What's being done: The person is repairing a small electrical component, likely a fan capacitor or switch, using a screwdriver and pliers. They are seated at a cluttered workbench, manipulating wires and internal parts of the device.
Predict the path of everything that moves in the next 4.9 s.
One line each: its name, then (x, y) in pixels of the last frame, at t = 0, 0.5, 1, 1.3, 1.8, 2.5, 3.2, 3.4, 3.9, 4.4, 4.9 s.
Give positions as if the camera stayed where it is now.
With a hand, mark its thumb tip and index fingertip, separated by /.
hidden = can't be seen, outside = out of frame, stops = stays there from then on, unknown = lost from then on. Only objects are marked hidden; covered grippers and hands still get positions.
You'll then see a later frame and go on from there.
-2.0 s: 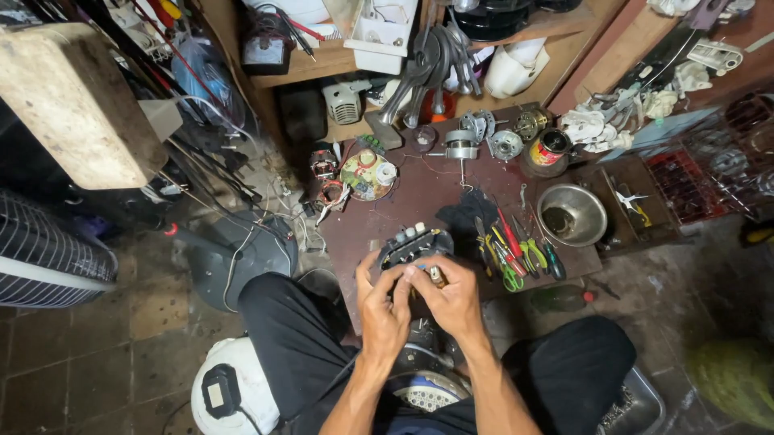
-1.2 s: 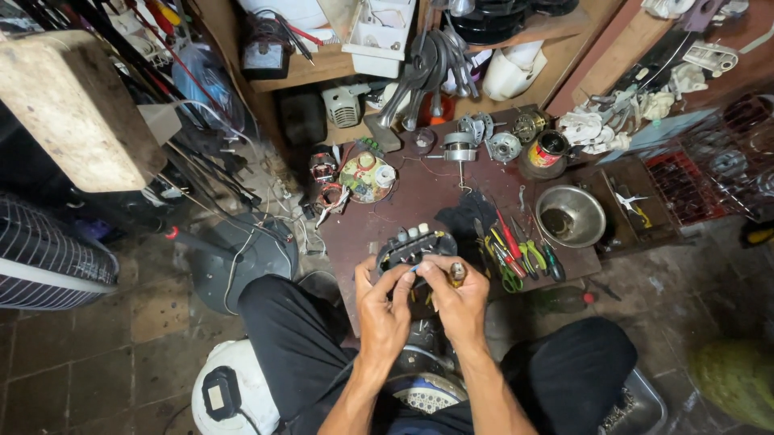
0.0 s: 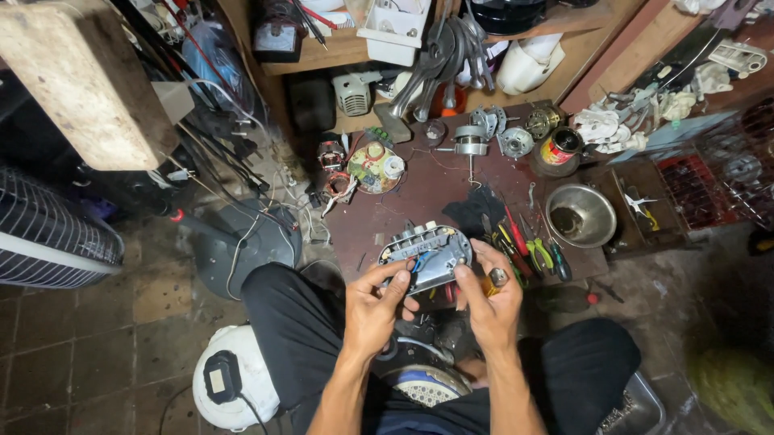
black oval switch housing with white buttons: (426, 259) (433, 259) (436, 259) (436, 259) (437, 256) (424, 249) (412, 247) (429, 251) stops
orange lighter: (496, 280) (507, 278) (510, 278) (510, 278) (482, 283) (496, 283) (483, 274) (457, 285) (490, 280) (482, 277) (476, 274)
left hand: (404, 270)/(411, 261) (389, 273)/(385, 265) (372, 267)/(385, 243) (370, 267)/(389, 244) (393, 275)/(392, 246) (381, 269)/(378, 247) (375, 271)/(373, 250) (391, 276)/(400, 253) (383, 275)/(383, 249) (383, 278)/(374, 243) (389, 276)/(378, 243)
right hand: (465, 268)/(477, 242) (486, 263)/(472, 245) (491, 263)/(476, 246) (490, 265)/(476, 247) (433, 284)/(476, 244) (491, 256)/(474, 245) (465, 276)/(468, 268) (428, 271)/(436, 256) (472, 262)/(474, 262) (470, 280)/(465, 254) (461, 273)/(461, 268)

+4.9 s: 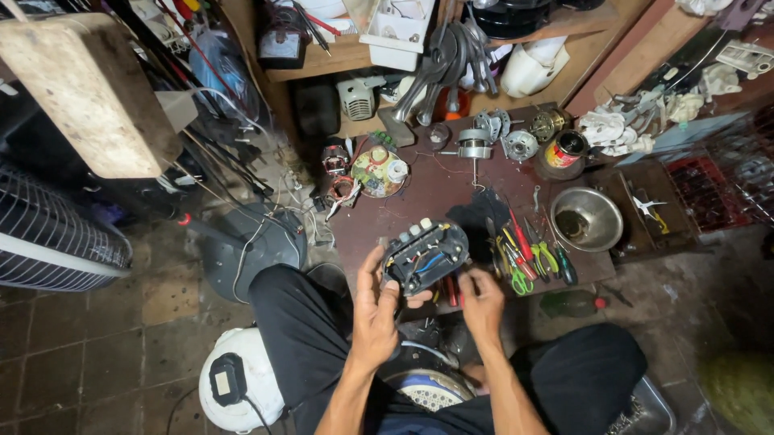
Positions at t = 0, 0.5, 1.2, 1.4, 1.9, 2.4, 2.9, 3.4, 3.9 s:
black oval switch housing with white buttons: (426, 256) (420, 250) (378, 259) (376, 262) (378, 268) (382, 275) (392, 278) stops
long red-handled screwdriver: hidden (445, 273) (445, 273) (445, 273) (445, 273) (445, 273) (443, 279) (427, 343) (405, 358)
gray power cord with blue and brown wires: (400, 309) (408, 306) (386, 314) (385, 319) (384, 322) (381, 333) (381, 331) (382, 330) (403, 353)
left hand: (390, 282)/(380, 249) (392, 284)/(383, 253) (344, 270)/(377, 266) (334, 267)/(379, 263) (336, 268)/(376, 273) (333, 275)/(379, 270) (344, 281)/(379, 258) (347, 272)/(390, 256) (347, 277)/(389, 250)
right hand: (464, 278)/(465, 273) (404, 315)/(407, 314) (455, 295)/(455, 296) (478, 294)/(478, 290) (448, 279)/(456, 273) (441, 290)/(446, 274) (443, 279)/(450, 274) (447, 364)/(442, 334) (431, 371)/(421, 344)

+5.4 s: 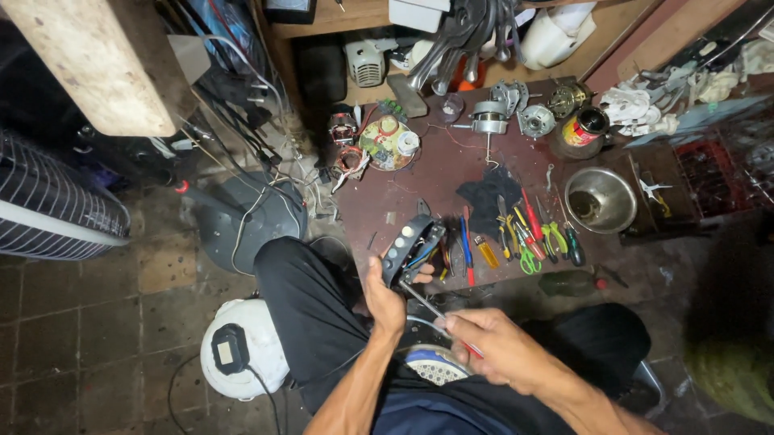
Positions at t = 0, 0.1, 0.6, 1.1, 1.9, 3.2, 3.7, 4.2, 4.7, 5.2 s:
long red-handled screwdriver: (445, 319) (442, 314) (438, 315) (449, 312) (454, 308) (448, 299) (472, 319) (455, 305) (455, 318) (463, 315)
left hand: (368, 258)/(406, 244) (371, 260)/(402, 244) (365, 262)/(396, 244) (361, 259)/(408, 252) (363, 260)/(419, 262) (372, 257)/(420, 262) (379, 264)/(411, 243) (378, 266)/(426, 272) (372, 269)/(408, 255) (371, 266)/(417, 265)
right hand: (448, 319)/(433, 329) (447, 331)/(444, 311) (442, 326)/(437, 337) (457, 320)/(445, 307) (459, 312)/(445, 305) (447, 317)/(448, 291) (465, 303)/(446, 323) (455, 321)/(459, 301) (455, 325)/(442, 324) (466, 311)/(448, 332)

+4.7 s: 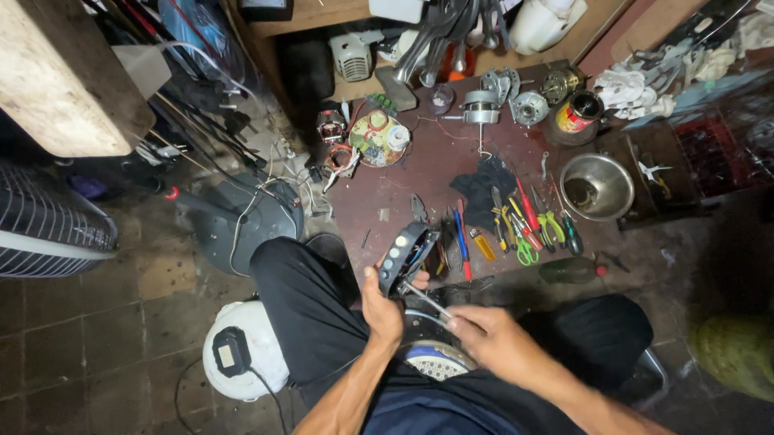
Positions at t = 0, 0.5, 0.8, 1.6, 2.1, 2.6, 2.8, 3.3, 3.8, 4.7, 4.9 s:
black oval switch housing with white buttons: (408, 257) (403, 253) (406, 255) (387, 242) (328, 210) (394, 248) (422, 284) (419, 285) (421, 290) stops
long red-handled screwdriver: (449, 315) (455, 313) (446, 305) (461, 309) (416, 329) (482, 268) (471, 272) (485, 296) (486, 313) (486, 312) (479, 300)
gray power cord with blue and brown wires: (421, 315) (417, 315) (420, 314) (417, 314) (386, 314) (448, 288) (457, 254) (450, 316) stops
left hand: (364, 269)/(401, 253) (363, 266)/(410, 263) (368, 265)/(411, 263) (358, 251)/(383, 238) (303, 228)/(327, 210) (348, 240)/(387, 237) (408, 303)/(422, 267) (413, 295)/(422, 257) (413, 302)/(430, 271) (422, 305)/(442, 269) (417, 299)/(437, 276)
right hand: (449, 322)/(437, 322) (460, 309)/(443, 329) (469, 334)/(453, 299) (443, 308)/(445, 320) (390, 335)/(404, 342) (453, 263)/(457, 247) (446, 264)/(447, 266) (484, 305)/(478, 288) (487, 328)/(479, 309) (490, 325)/(480, 316) (475, 331)/(485, 293)

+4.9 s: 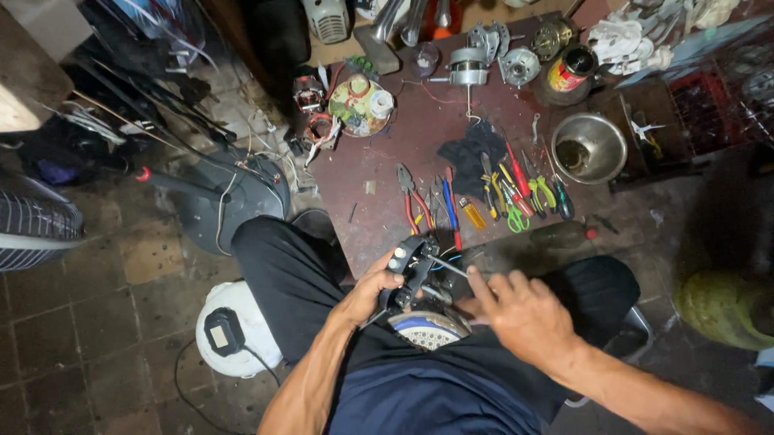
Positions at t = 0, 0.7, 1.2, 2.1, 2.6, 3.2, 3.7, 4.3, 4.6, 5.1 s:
black oval switch housing with white buttons: (409, 271) (409, 272) (400, 273) (407, 280) (409, 288) (401, 286) (406, 285) (403, 278) (404, 278) (405, 271)
long red-handled screwdriver: (467, 277) (467, 278) (479, 280) (490, 290) (466, 280) (468, 278) (469, 268) (468, 270) (467, 270) (477, 262)
gray power cord with blue and brown wires: (438, 292) (438, 292) (438, 292) (438, 292) (438, 292) (438, 292) (438, 292) (438, 292) (438, 292) (439, 271)
left hand: (402, 279)/(424, 253) (400, 285)/(419, 246) (391, 294)/(408, 232) (408, 309)/(429, 238) (402, 314)/(427, 252) (397, 302)/(416, 246) (400, 299)/(417, 245) (395, 290)/(411, 238) (398, 290)/(415, 238) (409, 284)/(401, 221)
right hand: (463, 309)/(473, 270) (492, 309)/(473, 268) (489, 290)/(476, 273) (490, 290)/(470, 287) (472, 319)/(473, 277) (494, 292)/(477, 269) (457, 298)/(492, 281) (466, 308)/(478, 268) (478, 286)/(479, 271) (442, 260)/(436, 255)

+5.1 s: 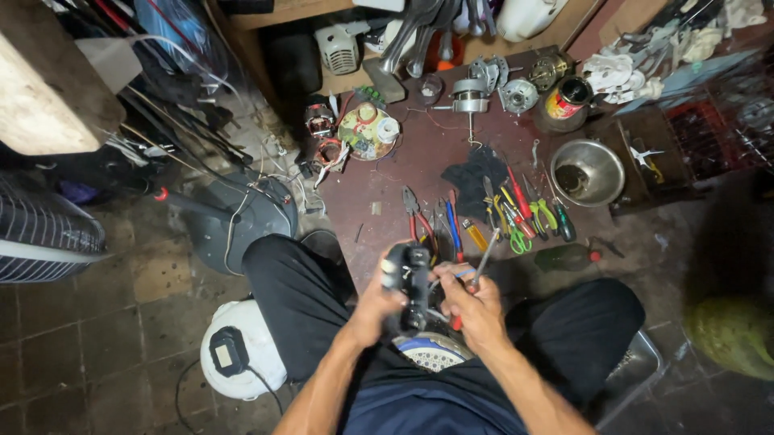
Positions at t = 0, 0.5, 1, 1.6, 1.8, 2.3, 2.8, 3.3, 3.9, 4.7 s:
black oval switch housing with white buttons: (406, 286) (379, 279) (385, 290) (384, 294) (384, 294) (391, 294) (395, 296) (396, 302) (394, 293) (386, 303)
long red-handled screwdriver: (476, 279) (466, 275) (465, 280) (464, 288) (465, 293) (450, 300) (463, 298) (473, 293) (461, 309) (459, 294)
gray power cord with blue and brown wires: (440, 288) (429, 311) (432, 307) (430, 308) (429, 309) (429, 314) (434, 314) (437, 318) (428, 318) (430, 312)
left hand: (411, 299)/(403, 239) (372, 278)/(392, 237) (369, 270)/(406, 282) (365, 265)/(407, 281) (364, 266)/(409, 281) (374, 269)/(415, 284) (380, 268)/(418, 289) (382, 270)/(422, 292) (375, 267)/(420, 285) (369, 272)/(414, 286)
right hand: (443, 277)/(437, 273) (442, 273)/(437, 265) (435, 277)/(431, 275) (433, 281)/(425, 276) (435, 281)/(424, 278) (436, 281)/(431, 281) (439, 286)/(432, 289) (439, 290)/(435, 292) (433, 308)/(437, 277) (432, 303)/(437, 303)

